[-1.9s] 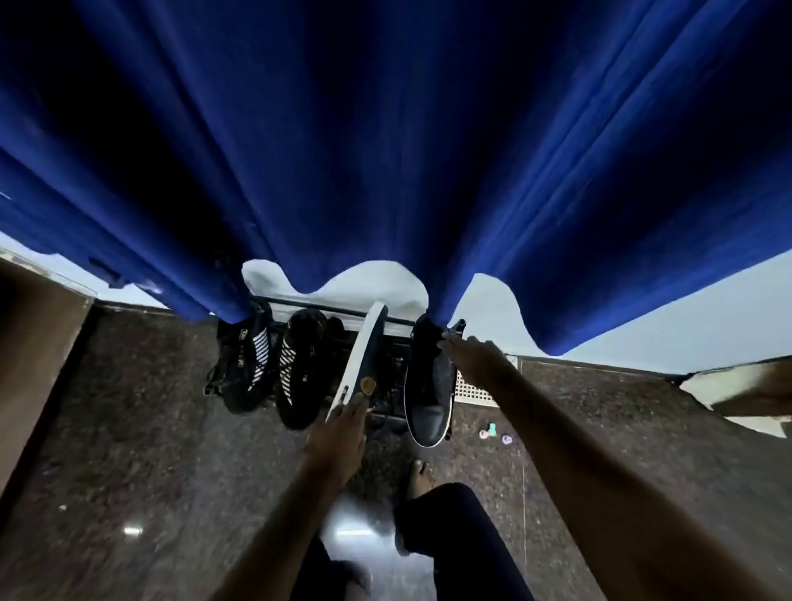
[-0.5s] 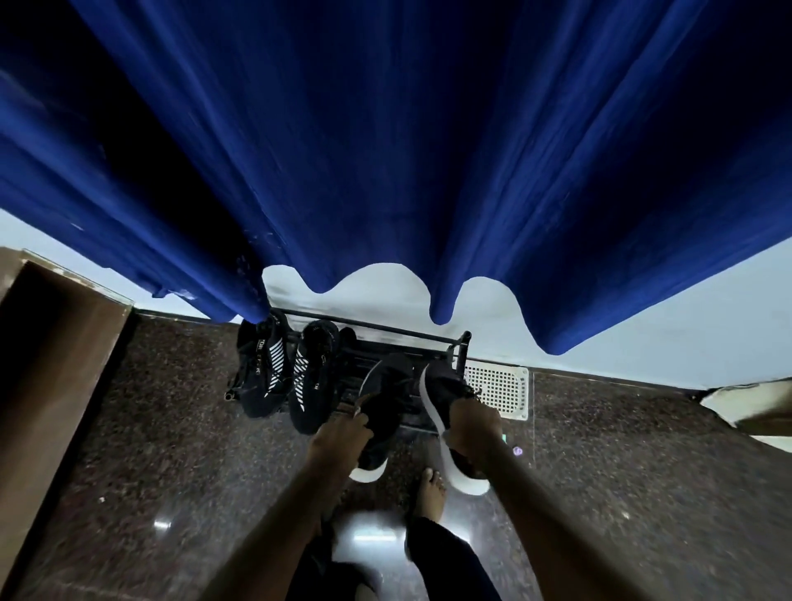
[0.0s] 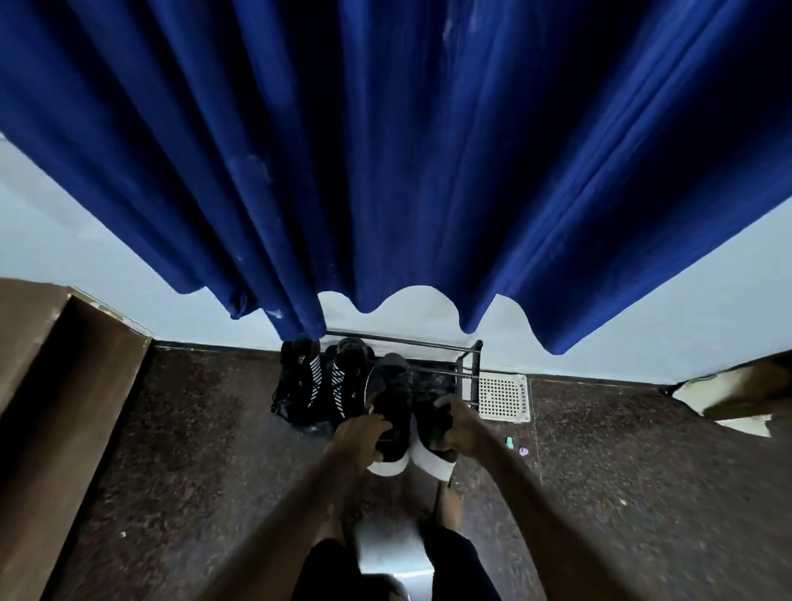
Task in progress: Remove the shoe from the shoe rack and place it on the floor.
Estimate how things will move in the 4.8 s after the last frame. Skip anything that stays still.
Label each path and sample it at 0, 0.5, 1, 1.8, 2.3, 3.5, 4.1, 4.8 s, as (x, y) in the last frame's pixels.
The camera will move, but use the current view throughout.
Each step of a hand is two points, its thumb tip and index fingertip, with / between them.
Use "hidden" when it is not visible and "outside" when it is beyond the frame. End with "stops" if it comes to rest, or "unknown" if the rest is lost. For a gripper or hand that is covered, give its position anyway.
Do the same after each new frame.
black sneaker with white sole: (390, 411) (293, 439) (182, 513) (217, 489) (232, 471) (235, 486) stops
black sneaker with white sole: (432, 421) (344, 430) (239, 482) (255, 471) (265, 455) (261, 467) stops
black sports shoe with white stripes: (298, 382) (298, 382) (298, 382) hidden hidden (296, 377) (300, 366) (320, 386)
black sports shoe with white stripes: (348, 382) (348, 382) (348, 382) hidden hidden (344, 386) (386, 374) (370, 388)
left hand: (380, 452)/(389, 416) (269, 488)/(278, 455) (169, 573)/(169, 547) (206, 512)/(210, 496) (225, 518)/(233, 506) (273, 360)/(287, 354) (280, 381)/(277, 371) (339, 445)/(330, 412)
right hand: (430, 446)/(438, 416) (311, 481)/(310, 441) (202, 540)/(189, 507) (229, 495)/(227, 479) (255, 506)/(251, 486) (377, 362)/(370, 362) (417, 386)/(420, 381) (377, 433)/(377, 428)

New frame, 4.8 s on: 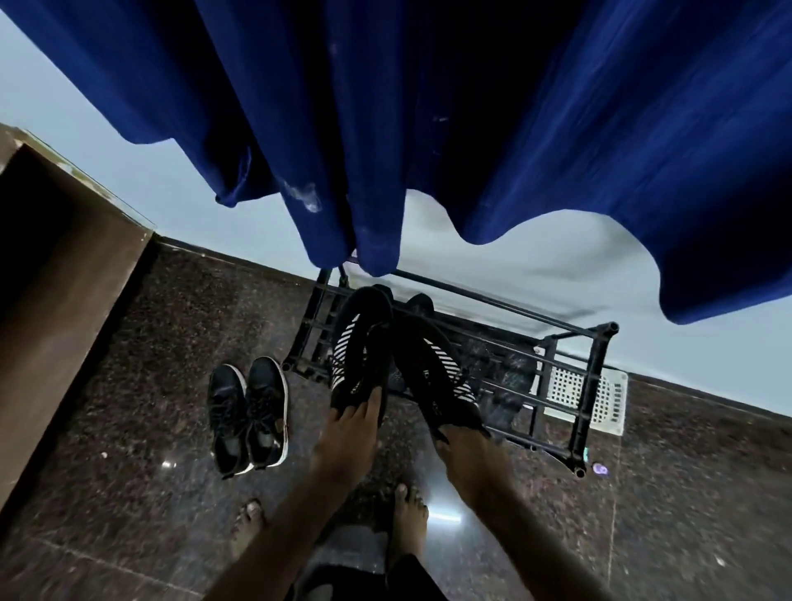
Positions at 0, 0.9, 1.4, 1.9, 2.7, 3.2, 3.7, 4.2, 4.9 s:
black sports shoe with white stripes: (360, 349) (288, 476) (286, 455) (285, 445) (300, 452) stops
black sports shoe with white stripes: (436, 369) (368, 480) (340, 452) (326, 437) (337, 467) stops
left hand: (376, 444)/(369, 390) (293, 532)/(305, 519) unknown
right hand: (439, 443)/(437, 432) (371, 531)/(373, 518) unknown

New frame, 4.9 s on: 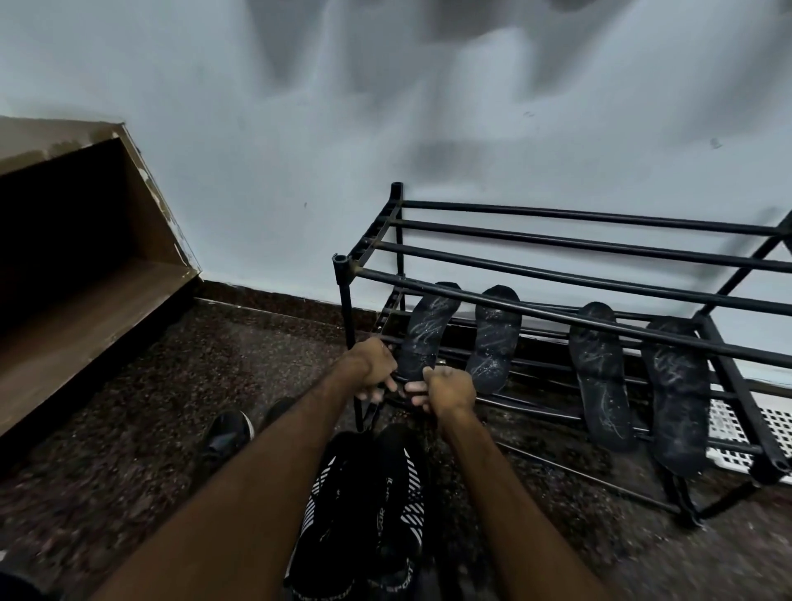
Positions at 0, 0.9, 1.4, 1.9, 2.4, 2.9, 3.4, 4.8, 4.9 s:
black patterned insole: (426, 332) (457, 512) (491, 551) (479, 551) stops
black patterned insole: (494, 340) (494, 340) (494, 340) (494, 340) (494, 340) (492, 340) (485, 367) (546, 573) (546, 573)
left hand: (388, 363)/(391, 374) (416, 484)/(426, 481) (461, 523)/(458, 511) (438, 553)/(447, 549) (454, 503)/(465, 505) (449, 407)/(456, 402) (442, 416)/(454, 412) (503, 565)/(516, 569) (501, 572)/(514, 584)
right hand: (426, 371)/(422, 376) outside outside outside (514, 561)/(513, 581) (508, 374)/(503, 399) (497, 415)/(494, 431) outside outside

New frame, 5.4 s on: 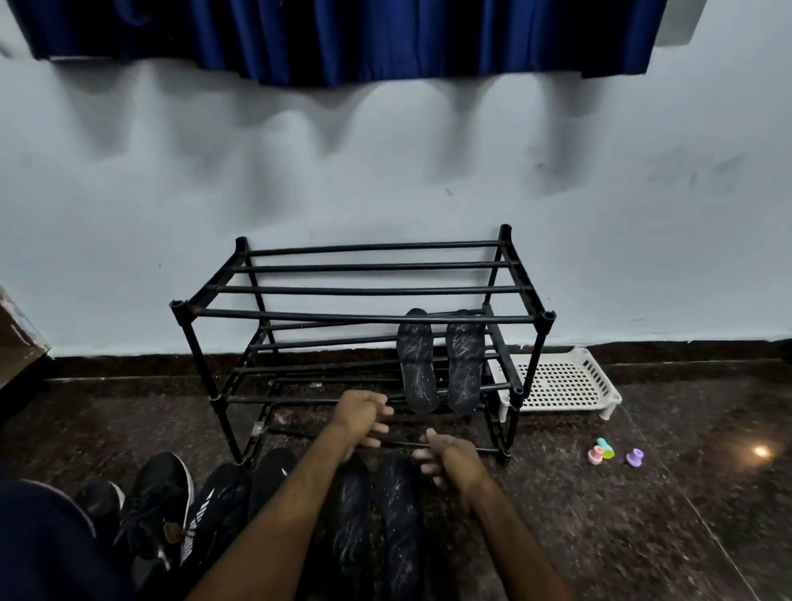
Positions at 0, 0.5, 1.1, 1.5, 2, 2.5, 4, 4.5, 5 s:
black patterned insole: (417, 361) (414, 363) (403, 468) (461, 517) (459, 529) stops
black patterned insole: (465, 362) (465, 362) (465, 362) (465, 362) (465, 362) (465, 362) (494, 478) (514, 537) (509, 540)
left hand: (379, 403)/(387, 401) (380, 404)/(389, 402) (373, 448)/(382, 447) (428, 499)/(440, 502) (436, 515)/(445, 523) (429, 458)/(433, 459) (460, 459)/(465, 456) (488, 512)/(495, 513) (484, 516)/(488, 520)
right hand: (429, 431)/(421, 444) (419, 405)/(416, 415) (426, 554)/(438, 575) outside (473, 593)/outside (475, 509)/(472, 534) (539, 562)/(543, 581) outside outside

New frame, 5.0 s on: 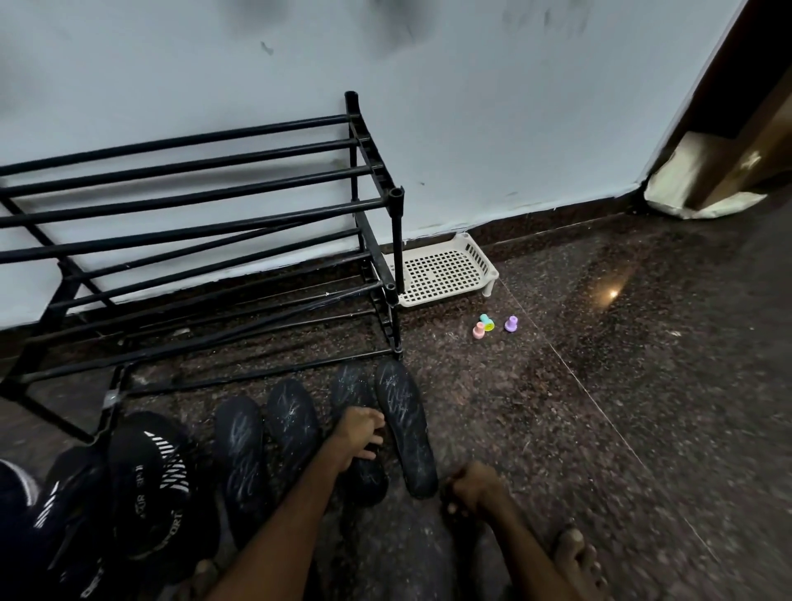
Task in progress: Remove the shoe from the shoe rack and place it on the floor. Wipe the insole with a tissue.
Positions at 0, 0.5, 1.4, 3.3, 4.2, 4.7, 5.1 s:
black patterned insole: (407, 427) (407, 427) (407, 427) (407, 427) (407, 427) (417, 396) (416, 374)
white tissue: (397, 277) (397, 277) (397, 277) (406, 256) (432, 417) (445, 397) (448, 387)
left hand: (378, 416)/(384, 418) (400, 408)/(391, 390) (427, 314)/(418, 288) (438, 338)/(433, 310) (380, 402)/(375, 408) (393, 374)/(389, 372) (360, 327)/(390, 337)
right hand: (451, 493)/(452, 502) (453, 441)/(462, 452) (438, 286)/(429, 276) (412, 246)/(414, 244) (428, 404)/(434, 408) (436, 386)/(438, 388) (443, 380)/(441, 371)

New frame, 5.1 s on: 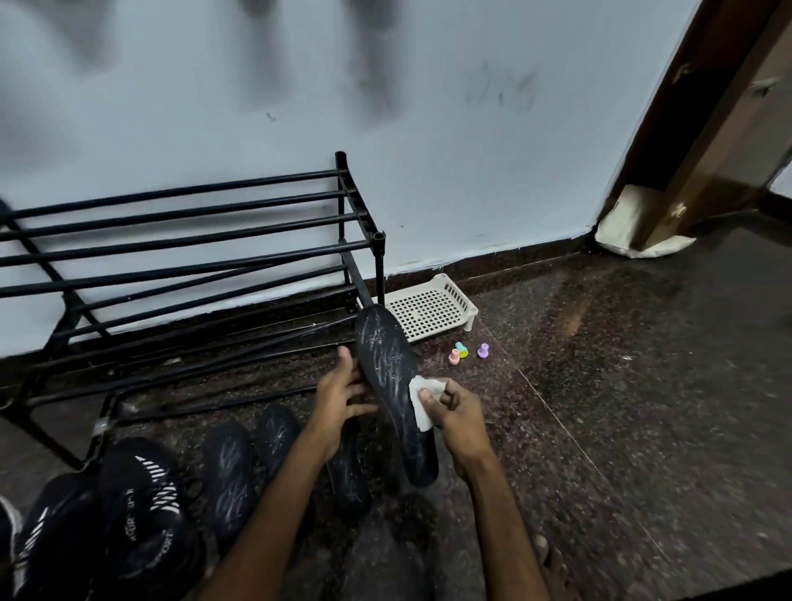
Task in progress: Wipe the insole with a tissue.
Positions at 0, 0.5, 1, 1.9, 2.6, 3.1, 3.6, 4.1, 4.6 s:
black patterned insole: (396, 392) (371, 389) (364, 373) (384, 410) (392, 416) (374, 391) (372, 396) (382, 412) (399, 455)
white tissue: (424, 401) (424, 402) (446, 456) (413, 382) (452, 346) (413, 395) (420, 374) (403, 395) (409, 352)
left hand: (348, 348)/(374, 358) (311, 321)/(378, 325) (286, 314)/(357, 305) (342, 322)/(407, 339) (361, 327)/(414, 340) (315, 320)/(374, 324) (318, 318)/(376, 326) (343, 327)/(396, 343) (367, 342)/(429, 357)
right hand: (420, 395)/(418, 388) (423, 396)/(422, 387) (443, 448)/(456, 460) (409, 374)/(415, 367) (452, 342)/(462, 336) (411, 396)/(415, 395) (417, 370)/(421, 366) (405, 390)/(413, 385) (410, 353)/(410, 345)

